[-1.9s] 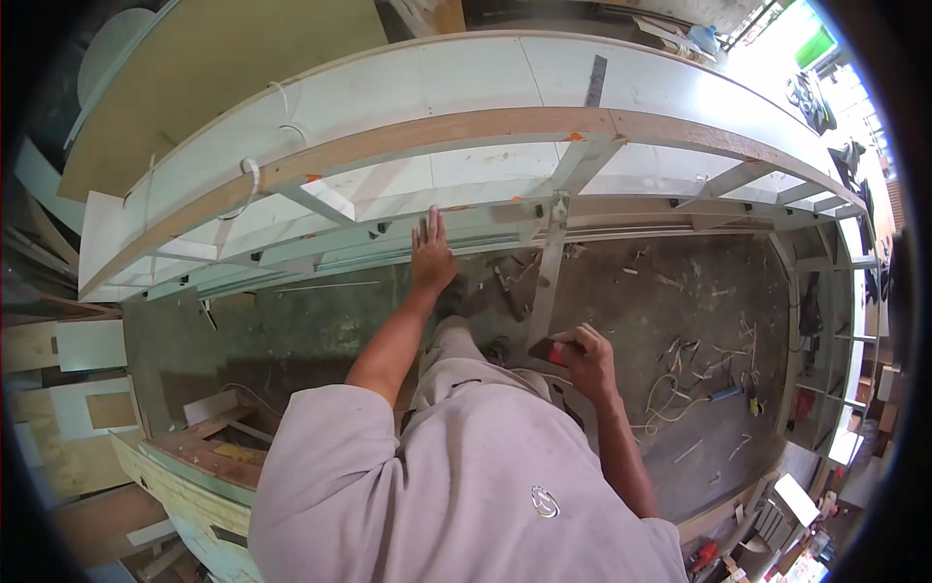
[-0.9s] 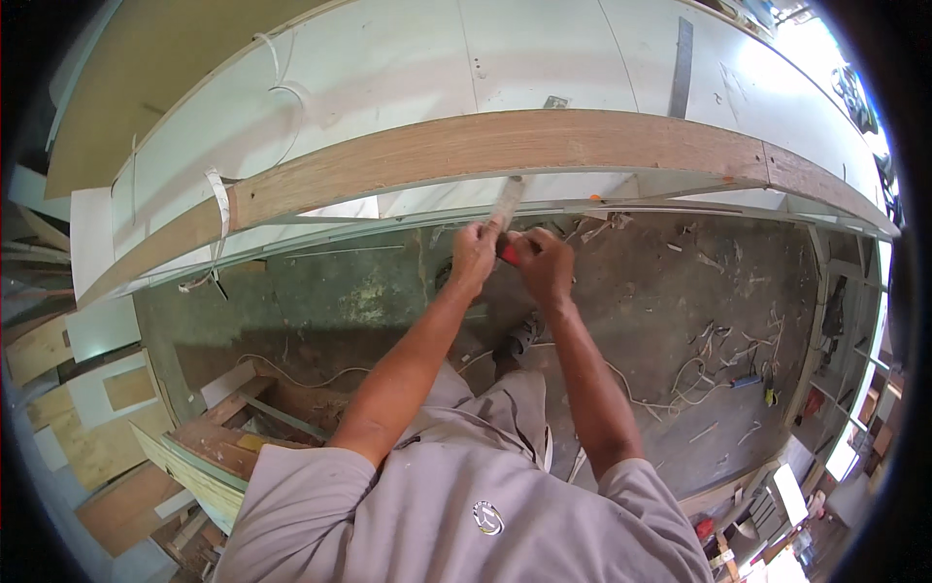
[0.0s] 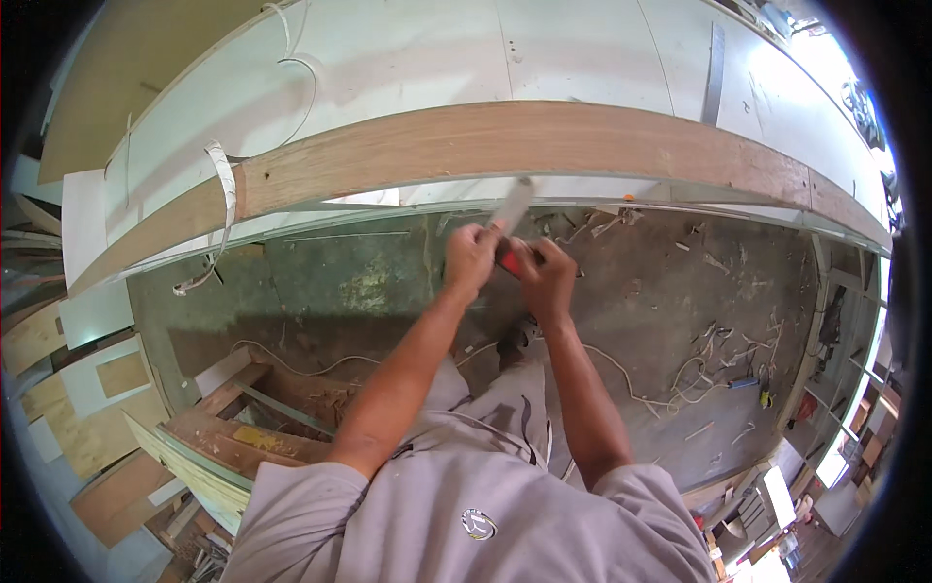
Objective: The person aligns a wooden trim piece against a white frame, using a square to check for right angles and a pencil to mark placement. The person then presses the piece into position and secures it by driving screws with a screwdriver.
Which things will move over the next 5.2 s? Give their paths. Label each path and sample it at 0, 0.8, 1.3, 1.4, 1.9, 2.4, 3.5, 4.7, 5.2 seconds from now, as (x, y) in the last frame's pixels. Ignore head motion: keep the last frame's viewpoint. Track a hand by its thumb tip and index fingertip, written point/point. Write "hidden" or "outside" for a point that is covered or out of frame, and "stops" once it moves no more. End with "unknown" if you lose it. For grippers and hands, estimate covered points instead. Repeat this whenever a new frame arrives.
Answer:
steel try square with red and black handle: (510, 213) (454, 211) (454, 202) (475, 206) (549, 220) (564, 199) (637, 211) (627, 249) (400, 228)
long curled white edging strip: (221, 163) (221, 163) (221, 163) (221, 163) (221, 163) (221, 163) (221, 163) (221, 163) (266, 95)
left hand: (498, 218)/(494, 243) (436, 211)/(435, 240) (445, 207)/(444, 237) (460, 222)/(459, 249) (494, 198)/(473, 174) (545, 172)/(515, 124) (636, 185)/(616, 129) (475, 274)/(465, 252) (154, 173)/(218, 179)
right hand: (511, 238)/(520, 248) (453, 233)/(464, 240) (461, 228)/(475, 235) (481, 245)/(495, 244) (554, 261)/(533, 248) (573, 220)/(548, 222) (649, 227)/(628, 223) (646, 318)/(615, 290) (424, 299)/(424, 291)

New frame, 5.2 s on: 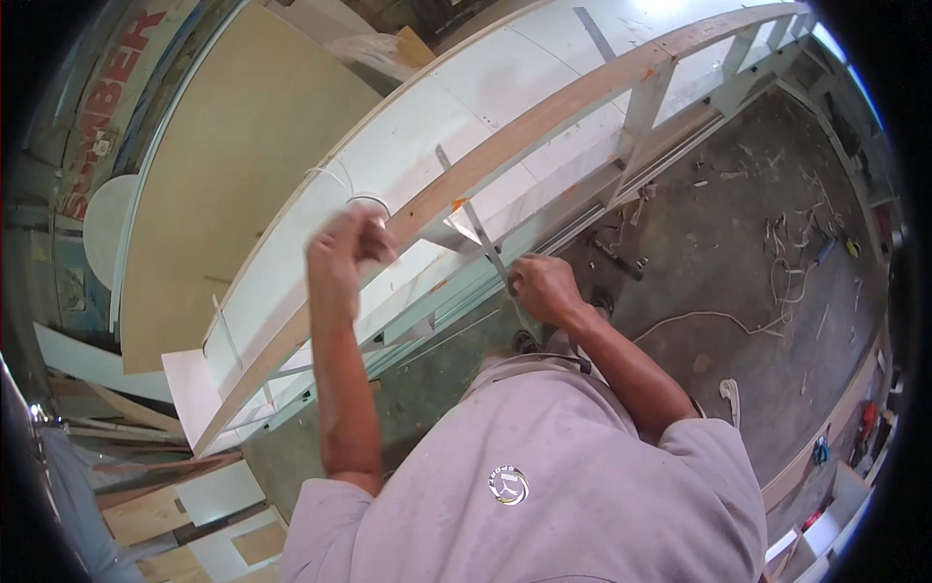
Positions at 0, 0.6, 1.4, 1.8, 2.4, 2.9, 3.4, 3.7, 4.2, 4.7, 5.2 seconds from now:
steel try square with red and black handle: (488, 245) (473, 242) (470, 243) (463, 227) (465, 248) (475, 242) (474, 239) (473, 240) (564, 211) (576, 237) (496, 252)
small flat dark metal blade: hidden (428, 128) (379, 149) (382, 139) (404, 174) (409, 164) (409, 166) (407, 167) (431, 203) (460, 247) (491, 298)
long curled white edging strip: (367, 207) (345, 171) stops
left hand: (361, 205)/(388, 215) (450, 141)/(430, 140) (401, 149)/(403, 156) (406, 147)/(410, 156) (420, 183)/(420, 187) (429, 181)/(424, 182) (434, 184)/(430, 189) (429, 174)/(420, 182) (489, 248)/(484, 244) (544, 315)/(523, 319) (492, 254)/(498, 261)
right hand: (525, 280)/(522, 277) (501, 278)/(496, 273) (493, 290)/(486, 274) (486, 271)/(482, 262) (499, 293)/(497, 284) (498, 283)/(496, 275) (499, 277)/(496, 270) (497, 272)/(494, 268) (578, 248)/(575, 241) (587, 281)/(588, 277) (508, 310)/(514, 285)

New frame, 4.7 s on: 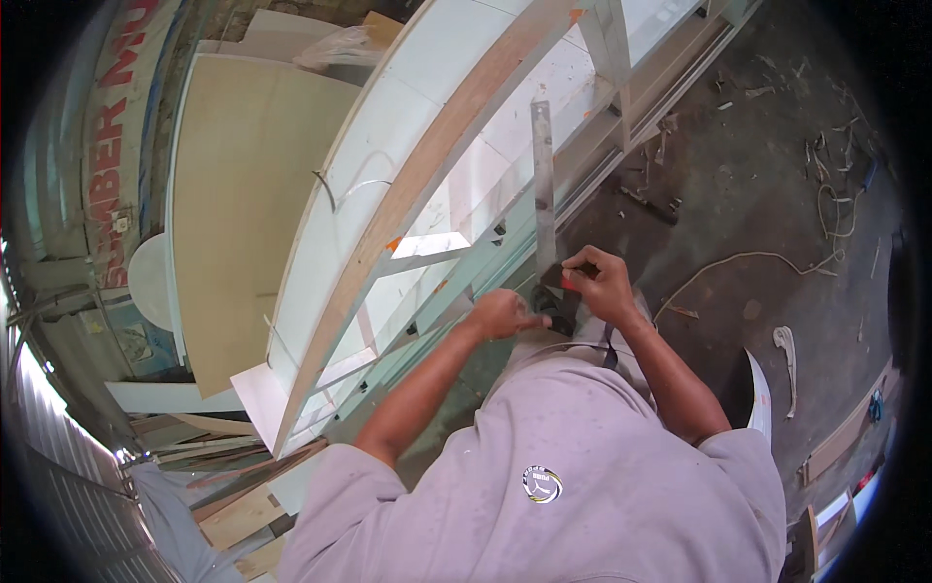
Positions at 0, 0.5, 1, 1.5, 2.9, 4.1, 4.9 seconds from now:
steel try square with red and black handle: (546, 226) (459, 267) (426, 270) (428, 272) (413, 273) (432, 264) (412, 269)
small flat dark metal blade: (428, 265) (466, 311) hidden hidden hidden hidden hidden
left hand: (535, 309)/(518, 313) (456, 269)/(467, 270) (354, 194)/(360, 215) (451, 242)/(432, 249) (413, 234)/(418, 239) (345, 240)/(358, 274) (345, 244)/(353, 269)
right hand: (567, 274)/(567, 268) (475, 327)/(484, 295) (437, 325)/(434, 273) (446, 326)/(426, 273) (430, 313)/(406, 262) (459, 321)/(431, 272) (446, 310)/(415, 259)

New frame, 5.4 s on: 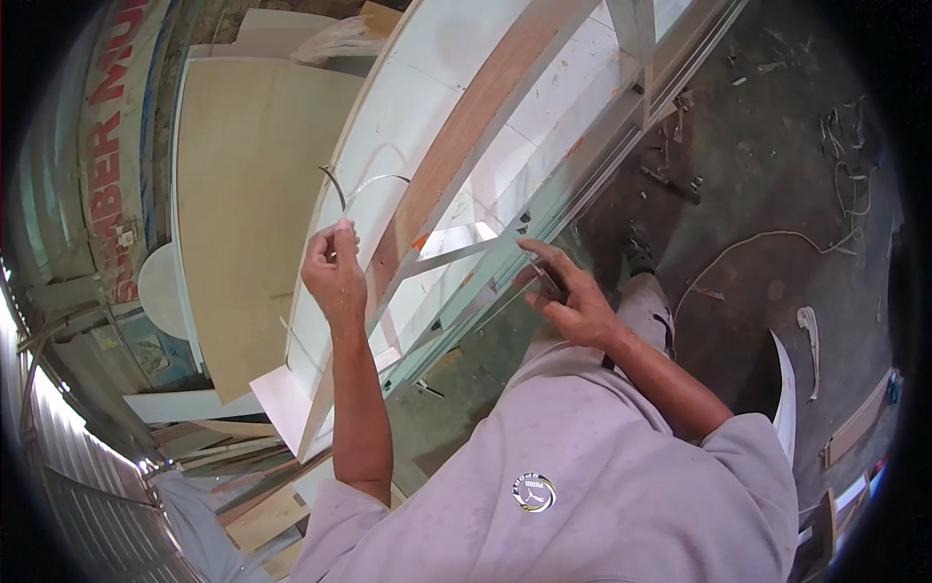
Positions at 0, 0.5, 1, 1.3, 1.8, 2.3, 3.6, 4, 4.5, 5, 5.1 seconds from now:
steel try square with red and black handle: (518, 245) (514, 259) (511, 265) (477, 252) (481, 255) (495, 245) (621, 176) (679, 154) (690, 175) (731, 195) (739, 200)
small flat dark metal blade: hidden hidden hidden hidden hidden (469, 340) (460, 246) (450, 237) (448, 234) (453, 225) (460, 223)
left hand: (346, 223)/(350, 226) (474, 281)/(466, 283) (497, 275)/(521, 301) (502, 307)/(521, 305) (481, 341)/(485, 352) (486, 334)/(480, 335) (427, 253)/(440, 235) (425, 253)/(421, 234) (427, 244)/(423, 229) (430, 241)/(438, 213) (438, 239)/(445, 217)
right hand: (533, 306)/(521, 247) (519, 328)/(526, 299) (519, 259)/(534, 242) (474, 267)/(482, 261) (488, 278)/(485, 263) (505, 267)/(505, 256) (618, 185)/(626, 176) (679, 176)/(687, 173) (691, 199)/(700, 192) (731, 217)/(738, 215) (737, 224)/(743, 222)

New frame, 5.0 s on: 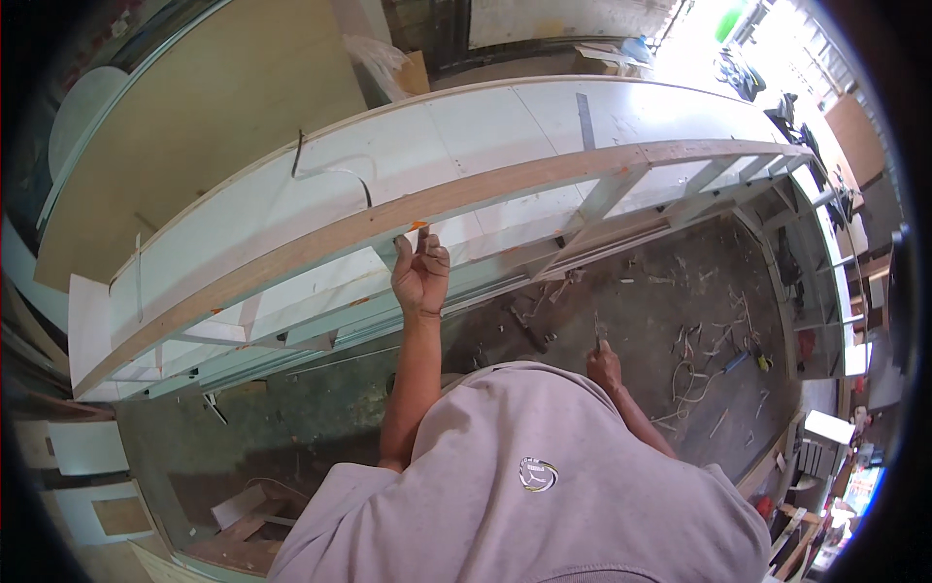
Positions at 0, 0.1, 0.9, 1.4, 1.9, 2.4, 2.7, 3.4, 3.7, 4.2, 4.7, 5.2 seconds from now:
steel try square with red and black handle: (599, 335) (602, 342) (564, 304) (417, 310) (410, 339) (409, 285) (401, 272) (405, 284) (407, 276) (413, 279) (414, 284) (417, 290)
small flat dark metal blade: (422, 240) (427, 243) hidden hidden (388, 272) (341, 212) (349, 205) hidden hidden hidden hidden hidden
left hand: (398, 240)/(416, 225) (402, 243)/(417, 232) (416, 271)/(382, 251) (406, 309)/(409, 304) (377, 257)/(389, 271) (334, 208)/(370, 209) (336, 177)/(350, 203) (359, 168)/(368, 203) (362, 161)/(371, 197) (382, 181)/(392, 191) (381, 196)/(390, 200) (379, 202)/(386, 224)
right hand: (593, 350)/(597, 351) (594, 357)/(598, 359) (559, 322)/(565, 324) (415, 330)/(421, 328) (396, 347)/(406, 345) (409, 300)/(422, 306) (404, 284)/(414, 285) (404, 288)/(413, 289) (403, 283)/(411, 285) (409, 290)/(417, 290) (408, 292)/(416, 296) (411, 298)/(420, 303)

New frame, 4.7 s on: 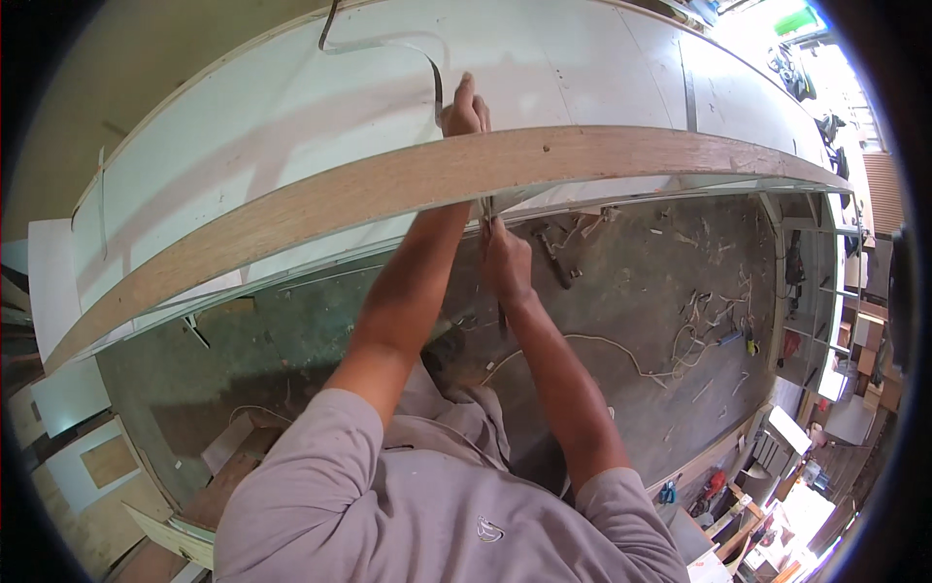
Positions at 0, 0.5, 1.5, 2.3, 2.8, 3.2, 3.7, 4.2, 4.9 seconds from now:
steel try square with red and black handle: (488, 219) (485, 224) (524, 328) (498, 378) (501, 293) (511, 213) (513, 220) (529, 210) (508, 189)
left hand: (464, 94)/(473, 102) (457, 102)/(463, 133) (480, 223)/(473, 206) (510, 275)/(528, 284) (467, 193)/(485, 201) (493, 184)/(485, 175) (482, 182)/(497, 181) (490, 175)/(512, 179) (476, 154)/(483, 164)
right hand: (480, 229)/(489, 234) (477, 233)/(486, 240) (518, 353)/(526, 357) (498, 351)/(471, 374) (497, 384)/(515, 360) (512, 264)/(515, 256) (518, 254)/(520, 249) (523, 245)/(522, 246) (508, 225)/(508, 219)

